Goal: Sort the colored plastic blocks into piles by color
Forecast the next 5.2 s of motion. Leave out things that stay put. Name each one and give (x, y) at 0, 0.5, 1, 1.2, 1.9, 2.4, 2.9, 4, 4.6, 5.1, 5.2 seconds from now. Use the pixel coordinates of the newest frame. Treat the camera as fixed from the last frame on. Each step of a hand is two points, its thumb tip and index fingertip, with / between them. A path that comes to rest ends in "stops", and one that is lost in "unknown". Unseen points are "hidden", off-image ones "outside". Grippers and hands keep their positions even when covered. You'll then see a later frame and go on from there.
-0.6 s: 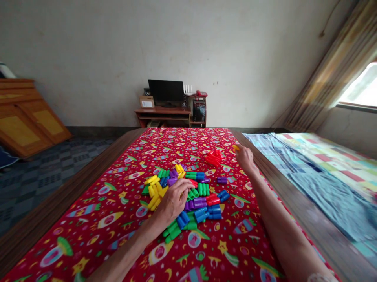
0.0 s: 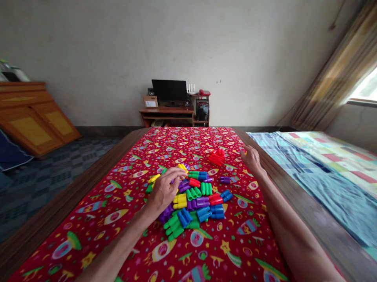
yellow plastic block: (154, 179) (160, 178) (165, 178) (169, 176) (183, 183) (213, 148) (247, 155) hidden hidden hidden hidden
yellow plastic block: (157, 189) (157, 189) (157, 189) (157, 189) (160, 186) (161, 185) (165, 183) (231, 146) (241, 156) stops
yellow plastic block: (157, 202) (157, 202) (157, 202) (157, 202) (157, 202) (157, 202) (157, 202) (157, 202) (158, 202) (163, 180) (173, 175)
left hand: (178, 176)/(186, 178) (165, 174)/(170, 170) (168, 180)/(169, 174) (166, 174)/(169, 174) (180, 180)/(184, 178) (164, 183)/(167, 179) (167, 183)/(169, 176) (166, 185)/(169, 179) (163, 197)/(169, 189) (166, 178)/(170, 168) (172, 173)/(173, 163)
right hand: (241, 151)/(241, 146) (188, 180)/(187, 181) (194, 172)/(193, 177) (193, 171)/(191, 175) (188, 180)/(182, 177) (218, 151)/(215, 154) (252, 157)/(250, 156) (235, 150)/(233, 148) (247, 155)/(242, 152) (201, 164)/(195, 163) (188, 175)/(183, 171)

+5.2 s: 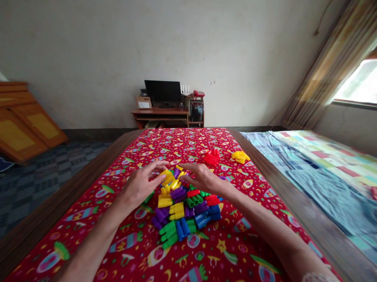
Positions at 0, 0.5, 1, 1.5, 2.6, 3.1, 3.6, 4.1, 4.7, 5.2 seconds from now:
yellow plastic block: (167, 177) (217, 151) (236, 157) (236, 157) hidden hidden hidden hidden hidden hidden
yellow plastic block: (175, 185) (175, 185) (175, 185) (177, 183) (203, 157) (242, 148) hidden hidden hidden hidden
purple plastic block: (178, 194) (178, 194) (178, 194) (178, 194) (169, 173) (170, 175) (170, 175) (164, 182) hidden hidden
yellow plastic block: (181, 167) (181, 167) (181, 167) (181, 167) (181, 167) (181, 167) (181, 167) (181, 167) (185, 168) (224, 154)
left hand: (167, 176)/(168, 165) (173, 175)/(175, 172) (172, 176)/(177, 176) (168, 196)/(177, 189) (173, 177)/(169, 175) (175, 180)/(172, 178) (172, 179)/(170, 178) (166, 179)/(165, 178) (175, 188)/(177, 184) (167, 180)/(172, 179)
right hand: (183, 177)/(177, 173) (222, 152)/(217, 148) (241, 157)/(232, 154) (257, 141)/(248, 136) (203, 162)/(199, 157) (239, 149)/(240, 146) (237, 145)/(236, 146) (183, 183)/(177, 174) (182, 174)/(178, 172) (226, 157)/(227, 153)

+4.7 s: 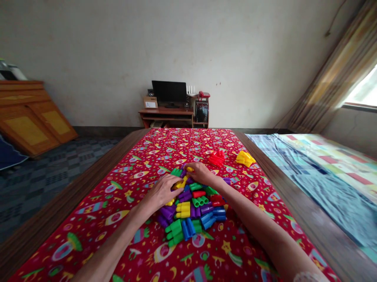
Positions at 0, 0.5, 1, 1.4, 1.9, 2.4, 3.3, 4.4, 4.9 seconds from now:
yellow plastic block: (190, 168) (230, 156) (253, 164) hidden hidden hidden hidden hidden hidden
yellow plastic block: (180, 184) (176, 180) (173, 181) (183, 179) (217, 165) (256, 152) (243, 154) stops
left hand: (181, 187)/(183, 183) (172, 179)/(177, 178) (171, 181)/(176, 174) (181, 179)/(182, 172) (184, 179)/(188, 177) (183, 180)/(188, 182) (182, 181)/(188, 183) (169, 199)/(176, 189) (169, 188)/(175, 183)
right hand: (187, 174)/(183, 172) (231, 159)/(232, 155) (256, 164)/(256, 163) (234, 162)/(230, 159) (218, 166)/(215, 163) (257, 152)/(256, 150) (255, 152)/(251, 157) (186, 186)/(187, 180) (190, 180)/(184, 173)

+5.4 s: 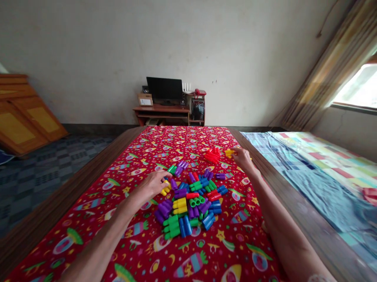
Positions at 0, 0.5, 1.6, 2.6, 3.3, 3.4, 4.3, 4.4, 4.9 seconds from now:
yellow plastic block: (166, 189) (166, 186) (239, 151) hidden hidden hidden hidden hidden hidden
red plastic block: (213, 196) (213, 196) (213, 196) (213, 196) hidden hidden (194, 163) (202, 155) (214, 156)
red plastic block: (191, 177) (191, 177) (191, 177) (191, 177) (191, 177) (191, 177) (181, 178) (180, 178) (174, 179)
left hand: (165, 183)/(171, 178) (163, 189)/(170, 180) (211, 212)/(217, 199) (188, 191)/(190, 185) (196, 197)/(200, 192) (193, 191)/(194, 191) (175, 180)/(176, 180) (174, 178)/(175, 180) (170, 175)/(171, 179)
right hand: (233, 155)/(230, 150) (241, 159)/(240, 156) (241, 152)/(241, 154) unknown

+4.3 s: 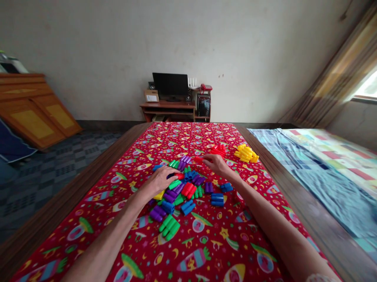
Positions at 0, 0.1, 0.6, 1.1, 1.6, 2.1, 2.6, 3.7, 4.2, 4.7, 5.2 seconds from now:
red plastic block: (199, 160) (207, 152) (219, 153) hidden hidden hidden hidden hidden hidden hidden hidden
red plastic block: (186, 174) (185, 174) (178, 175) (181, 168) (216, 149) (218, 152) hidden hidden hidden hidden hidden
red plastic block: (188, 190) (188, 190) (188, 190) (188, 190) (190, 191) (190, 188) (187, 176) (216, 151) hidden hidden hidden
green plastic block: hidden hidden hidden hidden hidden hidden hidden hidden (182, 170) (176, 170) (193, 167)
blue plastic block: hidden hidden hidden hidden hidden hidden hidden hidden (191, 167) (194, 178) (195, 177)
left hand: (179, 176)/(180, 176) (178, 174)/(179, 176) (174, 171)/(175, 175) (175, 167)/(176, 169) (190, 185)/(193, 178) (187, 194)/(194, 184) (192, 180)/(190, 162) (169, 168)/(172, 166) (184, 174)/(187, 167) (181, 173)/(180, 170) (179, 185)/(178, 179)
right hand: (204, 161)/(204, 165) (211, 153)/(212, 158) (227, 153)/(227, 158) (209, 157)/(206, 158) (216, 150)/(215, 148) (222, 148)/(217, 147) (192, 175)/(193, 179) (205, 163)/(203, 164) (192, 168)/(188, 168) (190, 173)/(187, 171) (196, 167)/(192, 167)

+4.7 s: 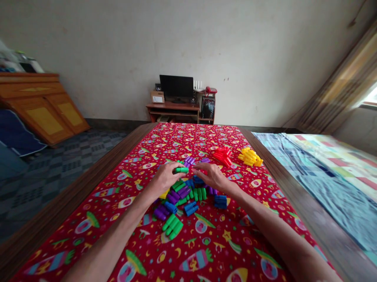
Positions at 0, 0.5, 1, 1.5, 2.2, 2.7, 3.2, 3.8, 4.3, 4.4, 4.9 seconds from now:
green plastic block: (181, 170) (198, 168) (257, 176) (265, 183) (265, 183) (265, 183) hidden hidden hidden hidden hidden
green plastic block: (178, 186) (179, 181) (187, 183) (211, 190) (264, 178) (267, 180) hidden hidden hidden hidden hidden
green plastic block: (201, 193) (201, 193) (201, 193) (201, 193) (201, 193) (220, 182) (240, 170) (250, 178) (262, 187) (264, 189) (264, 189)
green plastic block: (195, 194) (195, 194) (195, 194) (195, 194) (195, 194) (195, 194) (191, 190) (210, 191) (248, 170) (253, 174) (258, 177)
left hand: (185, 173)/(184, 170) (183, 185)/(182, 179) (192, 180)/(190, 174) (211, 188)/(209, 181) (193, 181)/(197, 181) (184, 184)/(187, 181) (188, 193)/(193, 179) (201, 181)/(195, 178) (194, 185)/(191, 182) (192, 188)/(192, 184) (178, 199)/(180, 193)
right hand: (194, 173)/(191, 172) (200, 168)/(197, 168) (258, 175)/(257, 180) (209, 195)/(210, 196) (263, 175)/(264, 176) (198, 203)/(195, 202) (238, 174)/(232, 169) (236, 172)/(233, 176) (244, 170)/(244, 174) (251, 172)/(252, 174) (248, 168)/(244, 169)

